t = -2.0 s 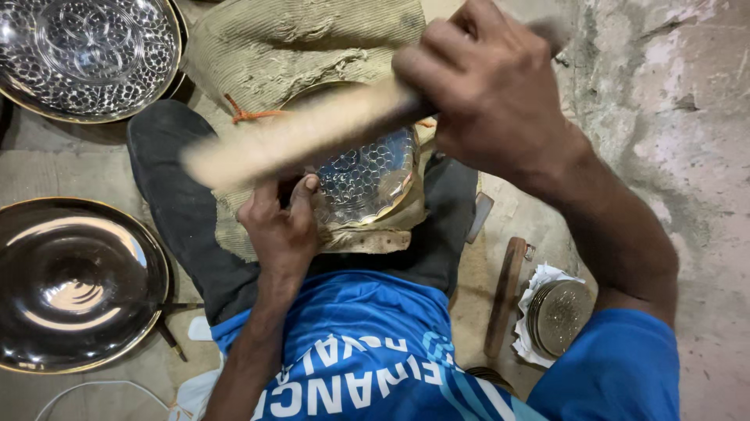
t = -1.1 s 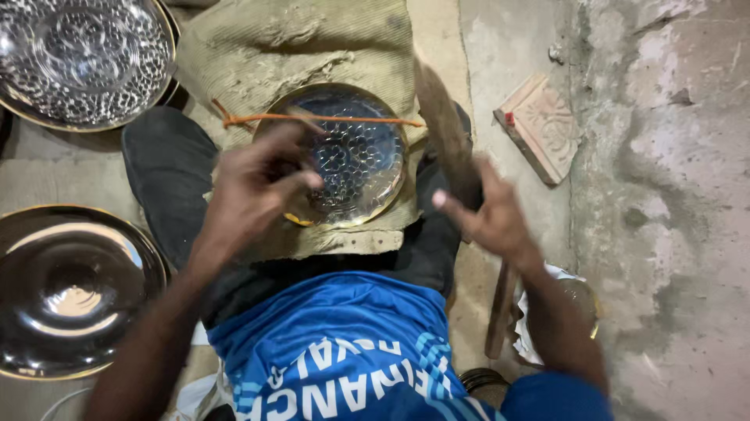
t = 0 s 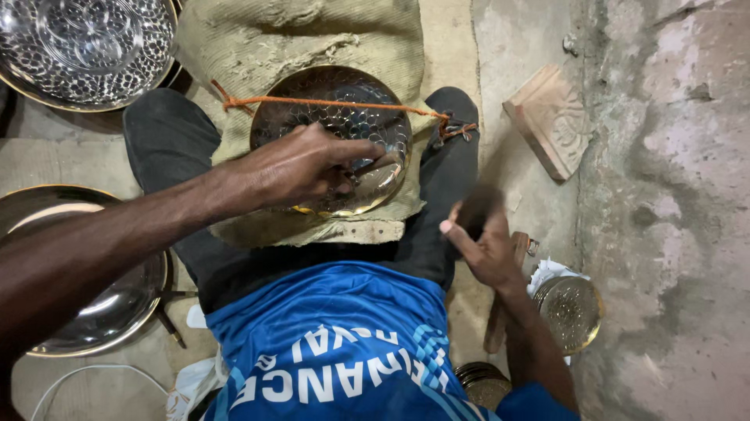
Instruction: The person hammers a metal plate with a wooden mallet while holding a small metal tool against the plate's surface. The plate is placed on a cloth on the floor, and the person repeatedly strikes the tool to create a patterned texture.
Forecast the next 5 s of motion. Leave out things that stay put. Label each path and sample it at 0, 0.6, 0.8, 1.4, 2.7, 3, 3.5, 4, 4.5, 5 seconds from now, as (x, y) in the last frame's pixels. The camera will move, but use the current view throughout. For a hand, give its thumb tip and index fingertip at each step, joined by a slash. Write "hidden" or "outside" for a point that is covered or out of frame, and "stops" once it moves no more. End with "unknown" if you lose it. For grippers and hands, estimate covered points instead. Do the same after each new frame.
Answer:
wooden mallet stick: (483, 201) (485, 208) (450, 192) (442, 199) (454, 230) (428, 240) (452, 211) (451, 213) (446, 217) (456, 203)
slim metal chisel: (373, 167) (375, 166) (375, 168) (378, 173) (375, 184) (365, 193) (181, 185) (156, 330) hidden hidden
dark round-headed metal punch: (171, 329) (171, 329) (171, 329) (171, 329) (171, 329) (171, 329) (171, 329) (171, 329) (138, 340) (183, 276)
left hand: (344, 182)/(379, 153) (344, 180)/(387, 151) (341, 179)/(387, 152) (341, 184)/(389, 162) (351, 200)/(393, 177) (373, 212)/(367, 197) (205, 218)/(169, 132) (201, 316)/(184, 321) (182, 315)/(160, 315) (196, 278)/(186, 260)
right hand: (447, 225)/(466, 199) (447, 235)/(463, 217) (443, 240)/(458, 219) (436, 255)/(452, 230) (429, 276)/(446, 256) (425, 278)/(441, 266) (430, 255)/(445, 241) (431, 254)/(444, 238) (425, 257)/(441, 242) (433, 242)/(454, 219)

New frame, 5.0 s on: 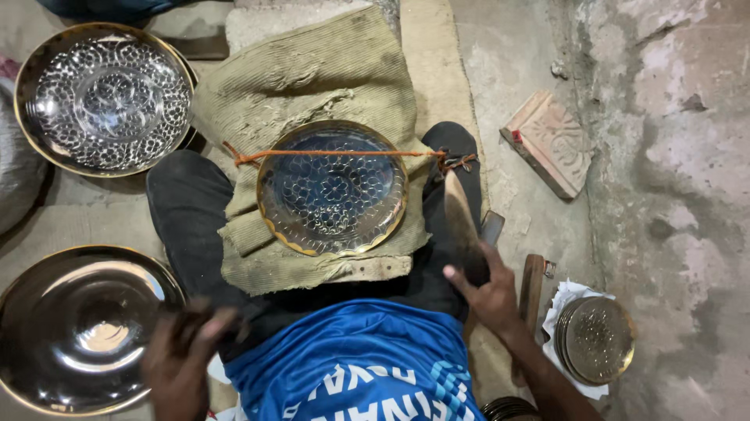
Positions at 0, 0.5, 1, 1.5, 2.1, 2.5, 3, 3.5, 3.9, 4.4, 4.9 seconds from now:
wooden mallet stick: (465, 230) (441, 172) (378, 159) (371, 155) (421, 118) (391, 121) (372, 165) (351, 179) (356, 174) (379, 150) (424, 202)
dark round-headed metal punch: (199, 327) (331, 200) (334, 203) (337, 203) (338, 198) (337, 199) (342, 201) (337, 208) (334, 204) (339, 198) (368, 205)
left hand: (215, 326)/(205, 308) (326, 214)/(330, 179) (330, 215)/(332, 183) (328, 214)/(333, 178) (319, 208)/(334, 176) (310, 214)/(330, 179) (314, 216)/(335, 179) (315, 210)/(339, 191) (313, 206)/(337, 188) (318, 210)/(334, 182) (341, 204)/(384, 197)
right hand: (446, 271)/(465, 246) (447, 222)/(470, 186) (418, 213)/(429, 167) (420, 208)/(425, 169) (414, 197)/(414, 148) (414, 199)/(406, 158) (407, 214)/(420, 166) (414, 226)/(417, 182) (405, 229)/(413, 185) (414, 227)/(424, 185) (415, 276)/(420, 252)

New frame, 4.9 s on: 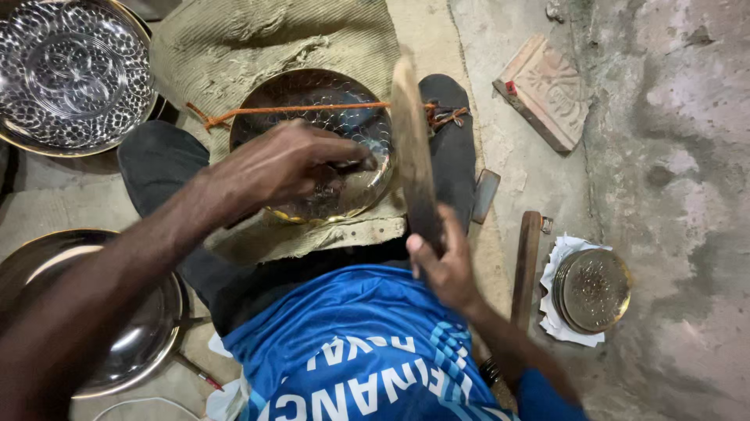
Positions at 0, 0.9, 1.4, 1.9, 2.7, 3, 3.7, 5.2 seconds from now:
wooden mallet stick: (416, 164) (429, 189) (428, 173) (407, 185) (415, 187) (410, 192) (443, 215) (443, 212)
left hand: (329, 171)/(374, 160) (343, 180)/(378, 158) (345, 175)/(372, 154) (332, 174)/(375, 149) (327, 170)/(378, 150) (343, 177)/(375, 156) (339, 183)/(373, 152) (334, 186)/(376, 159)
right hand: (411, 240)/(415, 216) (426, 259)/(426, 239) (422, 249)/(426, 234) (425, 251)/(429, 229) (411, 259)/(415, 244) (413, 258)/(418, 241) (413, 258)/(417, 239) (409, 264)/(413, 253)

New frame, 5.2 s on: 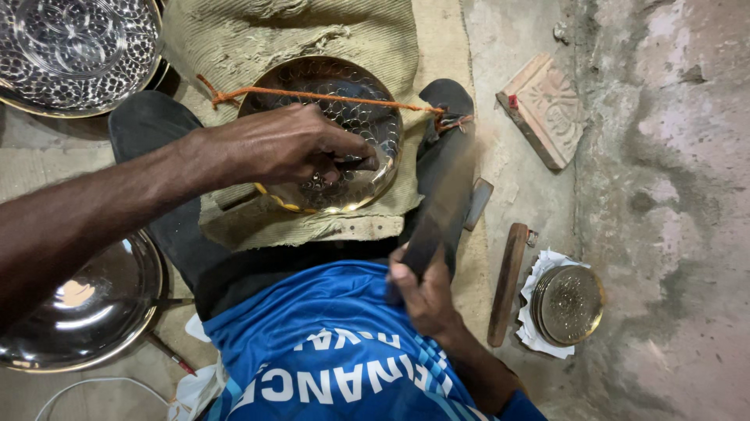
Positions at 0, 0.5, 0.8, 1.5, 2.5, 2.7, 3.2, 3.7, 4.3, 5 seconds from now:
wooden mallet stick: (436, 216) (420, 193) (430, 184) (409, 171) (435, 217) (443, 229) (425, 206) (406, 200) (403, 205) (408, 210)
dark round-headed metal punch: (357, 164) (361, 161) (294, 102) (224, 89) (350, 181) (348, 183) (341, 173) (346, 174) stops
left hand: (333, 179)/(377, 156) (335, 166)/(370, 154) (322, 128)/(334, 103) (232, 116)/(223, 87) (325, 188)/(363, 174) (324, 191)/(363, 175) (316, 183)/(360, 162) (322, 186)/(366, 161) (321, 183)/(367, 158) (317, 184)/(365, 167)
right hand: (397, 264)/(402, 254) (399, 263)/(404, 250) (421, 256)/(434, 226) (450, 195)/(439, 154) (410, 261)/(408, 252) (396, 266)/(394, 262) (403, 261)/(400, 246) (401, 256)/(400, 249) (396, 264)/(395, 250) (388, 268)/(387, 254)

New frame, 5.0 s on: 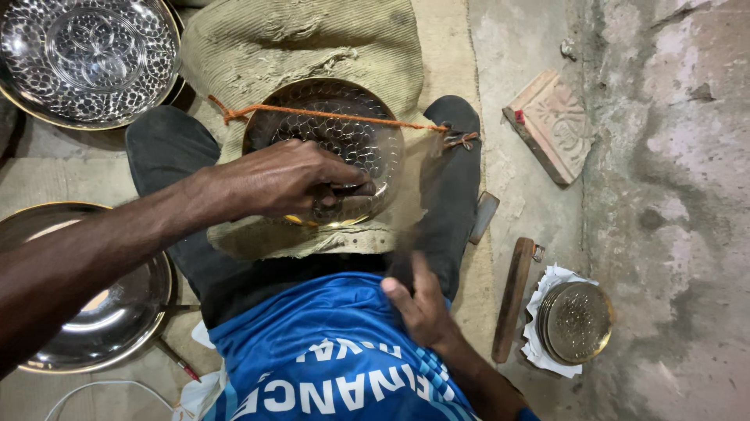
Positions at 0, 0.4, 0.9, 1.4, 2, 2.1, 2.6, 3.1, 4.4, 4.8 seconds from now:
wooden mallet stick: (412, 222) (412, 220) (435, 236) (429, 194) (445, 173) (397, 176) (443, 180) (400, 180) (469, 134) (387, 129)
dark round-headed metal punch: (354, 189) (353, 187) (357, 186) (344, 170) (346, 165) (341, 166) (348, 168) (349, 171) (338, 159) (338, 158)
left hand: (323, 195)/(370, 180) (325, 200)/(372, 178) (328, 193)/(369, 180) (321, 185)/(361, 157) (308, 182)/(360, 153) (310, 181)/(360, 153) (310, 181)/(363, 153) (306, 183)/(363, 159) (323, 181)/(346, 144) (315, 177)/(342, 142)
right hand: (392, 280)/(391, 265) (396, 277)/(397, 260) (390, 281)/(392, 263) (417, 262)/(414, 241) (422, 240)/(435, 207) (419, 240)/(433, 214) (421, 245)/(426, 224) (417, 251)/(425, 226) (450, 199)/(453, 167) (440, 189)/(447, 148)

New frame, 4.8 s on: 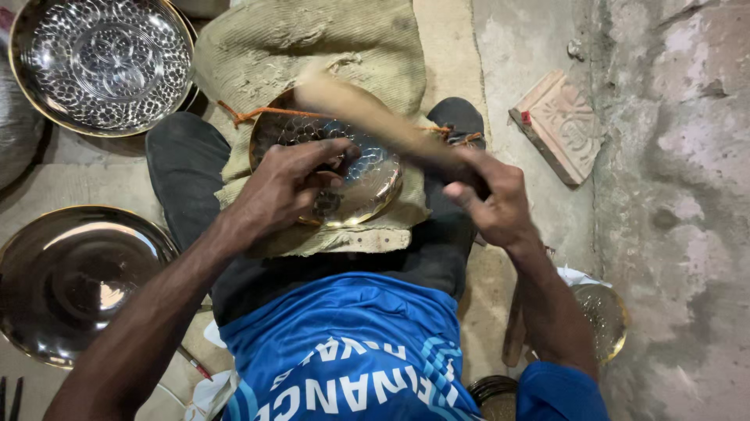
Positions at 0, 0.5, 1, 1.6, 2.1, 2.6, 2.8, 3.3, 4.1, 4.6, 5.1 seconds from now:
wooden mallet stick: (393, 131) (441, 108) (382, 151) (472, 107) (410, 135) (458, 94) (415, 111) (436, 95) (389, 145) (373, 120) (334, 74)
dark round-headed metal punch: (345, 160) (349, 158) (338, 163) (353, 153) (348, 151) (350, 153) (350, 153) (349, 152) (336, 157) (322, 167) (317, 168)
left hand: (323, 180)/(349, 145) (330, 178)/(358, 144) (333, 177)/(352, 153) (341, 173)/(363, 139) (336, 169)/(352, 141) (333, 172)/(355, 134) (338, 170)/(354, 138) (337, 163)/(359, 135) (326, 166)/(341, 130) (323, 189)/(323, 147) (330, 187)/(317, 151)
right hand: (446, 189)/(453, 149) (448, 197)/(453, 163) (436, 199)/(446, 163) (460, 185)/(464, 152) (451, 197)/(461, 162) (460, 172)/(462, 136) (457, 179)/(463, 138) (451, 184)/(456, 146) (438, 198)/(448, 157) (435, 189)/(440, 132) (420, 146)/(404, 105)

